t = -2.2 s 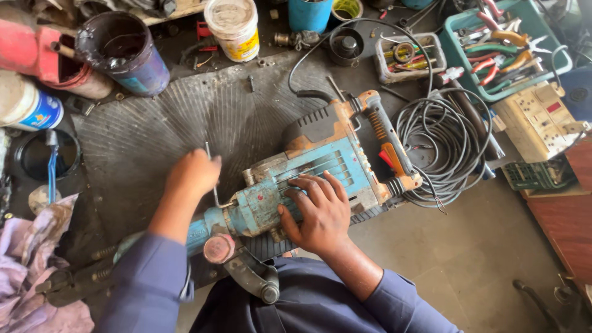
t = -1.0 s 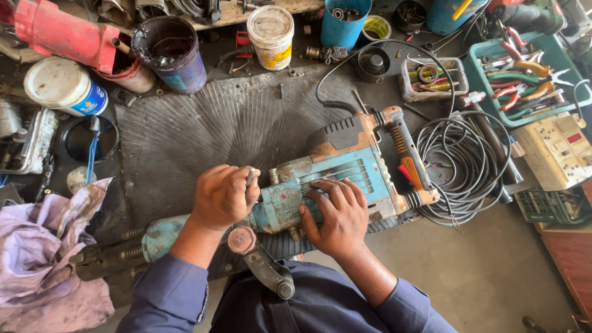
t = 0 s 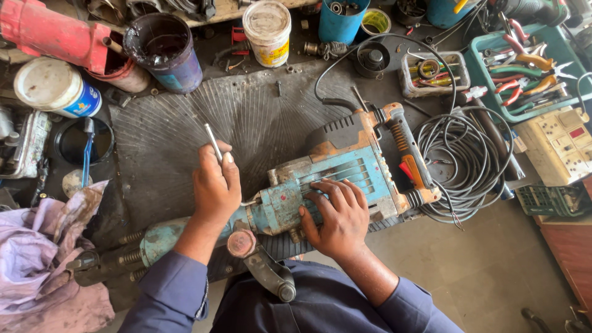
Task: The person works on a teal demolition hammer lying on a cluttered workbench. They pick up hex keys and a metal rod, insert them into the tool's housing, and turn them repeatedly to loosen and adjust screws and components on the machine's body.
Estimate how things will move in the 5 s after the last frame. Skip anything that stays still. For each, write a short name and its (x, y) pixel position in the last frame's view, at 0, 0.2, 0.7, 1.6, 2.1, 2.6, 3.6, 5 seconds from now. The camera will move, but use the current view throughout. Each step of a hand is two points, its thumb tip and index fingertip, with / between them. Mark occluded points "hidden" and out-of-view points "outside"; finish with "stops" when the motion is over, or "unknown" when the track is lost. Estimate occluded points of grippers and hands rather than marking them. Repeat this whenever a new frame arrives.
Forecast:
long L-shaped steel hex key: (222, 165) (225, 159) (229, 159) (235, 177) (231, 177) (241, 240) (242, 238) (248, 237)
left hand: (228, 154)/(225, 147) (231, 149)/(228, 140) (232, 151)/(232, 143) (237, 170)/(237, 167) (243, 169)/(236, 171) (280, 290)/(256, 282) (272, 271)/(245, 279) (270, 262)/(247, 271)

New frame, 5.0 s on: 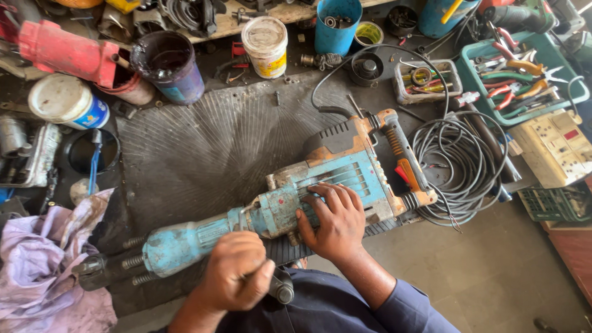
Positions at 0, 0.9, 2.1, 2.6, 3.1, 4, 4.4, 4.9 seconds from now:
long L-shaped steel hex key: (246, 239) (232, 189) (237, 179) (220, 221) (229, 215) (220, 213) (221, 208) (204, 212)
left hand: (268, 263)/(245, 272) (242, 164)/(231, 163) (246, 165)/(252, 169) (215, 225)/(218, 215) (224, 220)/(227, 213) (216, 210)/(209, 202) (224, 192)/(216, 185) (184, 201)/(174, 193)
right hand: (300, 211)/(307, 198) (299, 211)/(307, 197) (303, 207)/(309, 196) (307, 205)/(310, 195) (309, 205)/(313, 196) (244, 217)/(243, 207) (236, 217)/(238, 208) (239, 213)/(240, 208)

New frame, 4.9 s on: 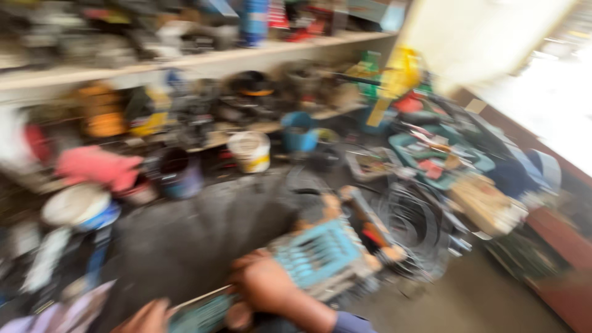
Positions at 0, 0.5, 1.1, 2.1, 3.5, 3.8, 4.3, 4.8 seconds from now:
long L-shaped steel hex key: (199, 300) (198, 296) (201, 296) (204, 301) (239, 293) (227, 263) (227, 251) (227, 250)
left hand: (179, 292)/(170, 285) (176, 304)/(167, 306) (181, 303)/(169, 305) (179, 314)/(172, 313) (228, 296)/(236, 281) (236, 284)/(234, 276) (240, 278)/(238, 270) (245, 207)/(240, 192)
right hand: (234, 294)/(234, 289) (228, 289)/(231, 282) (231, 288)/(236, 283) (231, 291)/(231, 279) (277, 251)/(274, 246) (276, 251)/(273, 247) (273, 255)/(270, 249) (274, 259)/(271, 254)

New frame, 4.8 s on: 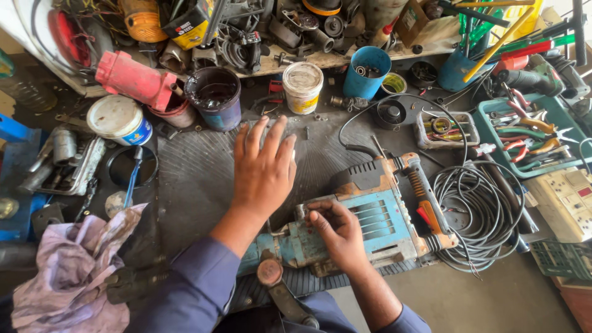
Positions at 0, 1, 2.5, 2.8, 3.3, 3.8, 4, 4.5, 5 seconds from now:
long L-shaped steel hex key: (266, 199) (262, 206) (270, 257) (272, 263) (270, 258) (266, 232) (267, 224) (264, 207) (257, 201)
left hand: (293, 155)/(290, 136) (276, 200)/(264, 193) (273, 257)/(274, 251) (277, 262)/(275, 256) (272, 259)/(273, 251) (279, 233)/(271, 226) (276, 226)/(273, 223) (270, 184)/(265, 194) (272, 178)/(272, 191)
right hand: (312, 216)/(310, 209) (304, 219)/(305, 213) stops

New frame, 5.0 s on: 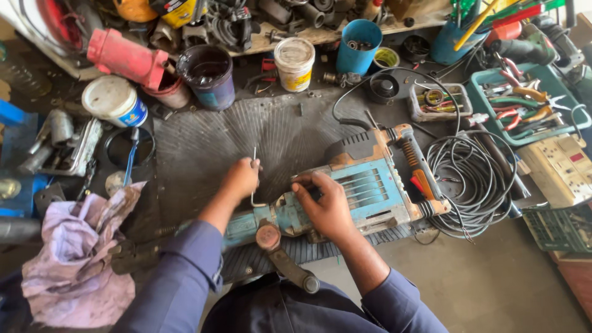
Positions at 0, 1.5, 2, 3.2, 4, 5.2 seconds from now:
long L-shaped steel hex key: (253, 177) (263, 192) (262, 182) (273, 209) (267, 169) (265, 183)
left hand: (267, 153)/(268, 167) (270, 194)/(264, 189) (273, 159)/(268, 182) (266, 217)/(274, 206) (277, 183)/(273, 177) (285, 180)/(271, 190)
right hand: (295, 188)/(297, 181) (293, 190)/(296, 184) (296, 187)/(298, 181) (299, 185)/(300, 179) (296, 184)/(304, 170) (293, 181)/(299, 167)

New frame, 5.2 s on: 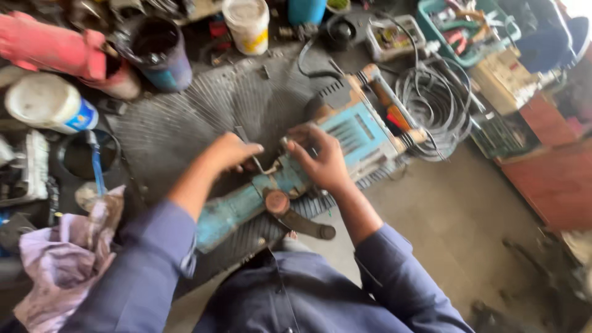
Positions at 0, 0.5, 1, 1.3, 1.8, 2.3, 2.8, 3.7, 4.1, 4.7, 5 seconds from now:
long L-shaped steel hex key: (251, 153) (234, 146) (269, 190) (271, 190) (252, 166) (258, 167) (240, 137) (258, 178) (263, 179) (249, 163) (248, 153)
left hand: (271, 143)/(258, 158) (253, 155)/(250, 148) (260, 189)/(264, 177) (261, 189)/(266, 177) (252, 176)/(257, 163) (265, 170)/(261, 166) (245, 121)/(242, 138) (249, 175)/(257, 163) (250, 181)/(260, 168) (248, 173)/(255, 162) (256, 152)/(253, 160)
right hand: (283, 140)/(285, 125) (290, 151)/(289, 141) (292, 146)/(286, 144) (291, 147)/(286, 144) stops

